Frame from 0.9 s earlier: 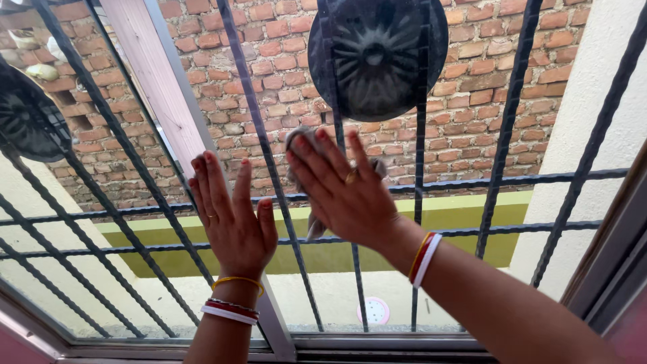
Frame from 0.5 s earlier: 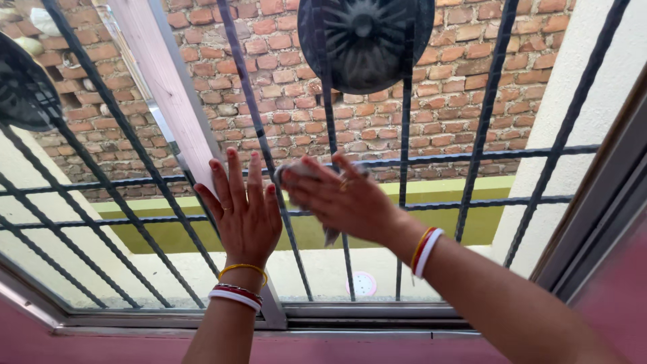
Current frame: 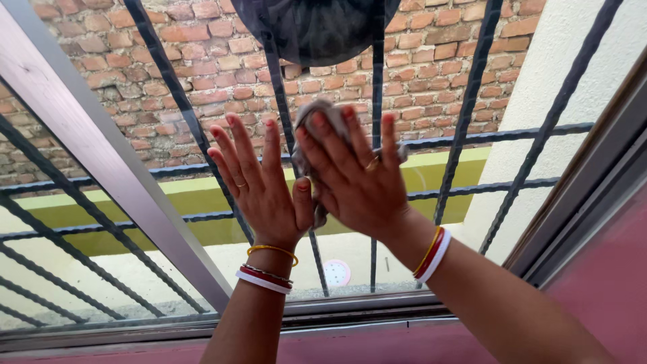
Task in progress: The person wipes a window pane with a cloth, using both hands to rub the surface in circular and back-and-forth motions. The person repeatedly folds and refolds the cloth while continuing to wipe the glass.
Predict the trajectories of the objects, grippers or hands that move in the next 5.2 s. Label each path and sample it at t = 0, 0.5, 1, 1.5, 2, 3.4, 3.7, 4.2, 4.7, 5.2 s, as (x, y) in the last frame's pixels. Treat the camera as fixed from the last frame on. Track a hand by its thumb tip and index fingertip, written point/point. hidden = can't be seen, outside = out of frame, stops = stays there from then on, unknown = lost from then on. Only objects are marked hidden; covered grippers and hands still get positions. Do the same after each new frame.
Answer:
grey cleaning cloth: (332, 147) (440, 112) (388, 207) (532, 119) (488, 207) (423, 182) (421, 228) (378, 196) (312, 238) (274, 230)
left hand: (296, 175)/(268, 121) (312, 163)/(280, 121) (343, 173)/(308, 138) (446, 192)/(497, 165) (456, 246)/(486, 217) (450, 206)/(435, 175) (437, 239)/(440, 213) (412, 220)/(397, 192) (340, 241)/(310, 223) (295, 237)/(266, 218)
right hand: (311, 172)/(306, 126) (422, 130)/(429, 75) (370, 224)/(361, 194) (479, 152)/(517, 106) (464, 231)/(470, 196) (495, 216)/(488, 199) (489, 220)/(487, 202) (419, 218)/(402, 198) (412, 221)/(394, 200) (348, 221)/(333, 199)

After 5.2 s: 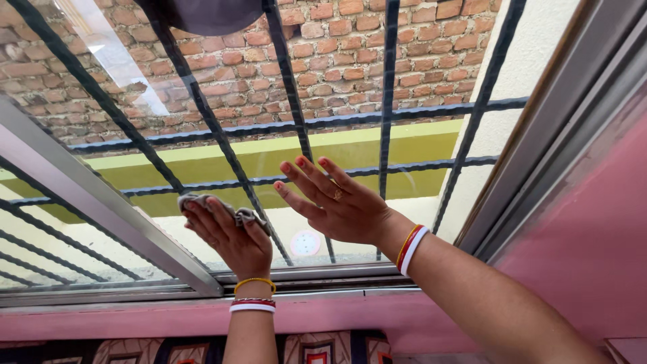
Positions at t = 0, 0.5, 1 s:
grey cleaning cloth: (219, 210) (213, 201) (202, 229)
left hand: (245, 217)/(208, 198) (249, 212)/(214, 197) (213, 230)/(175, 226)
right hand: (295, 202)/(273, 178) (264, 221)/(240, 200) (260, 225)/(244, 205)

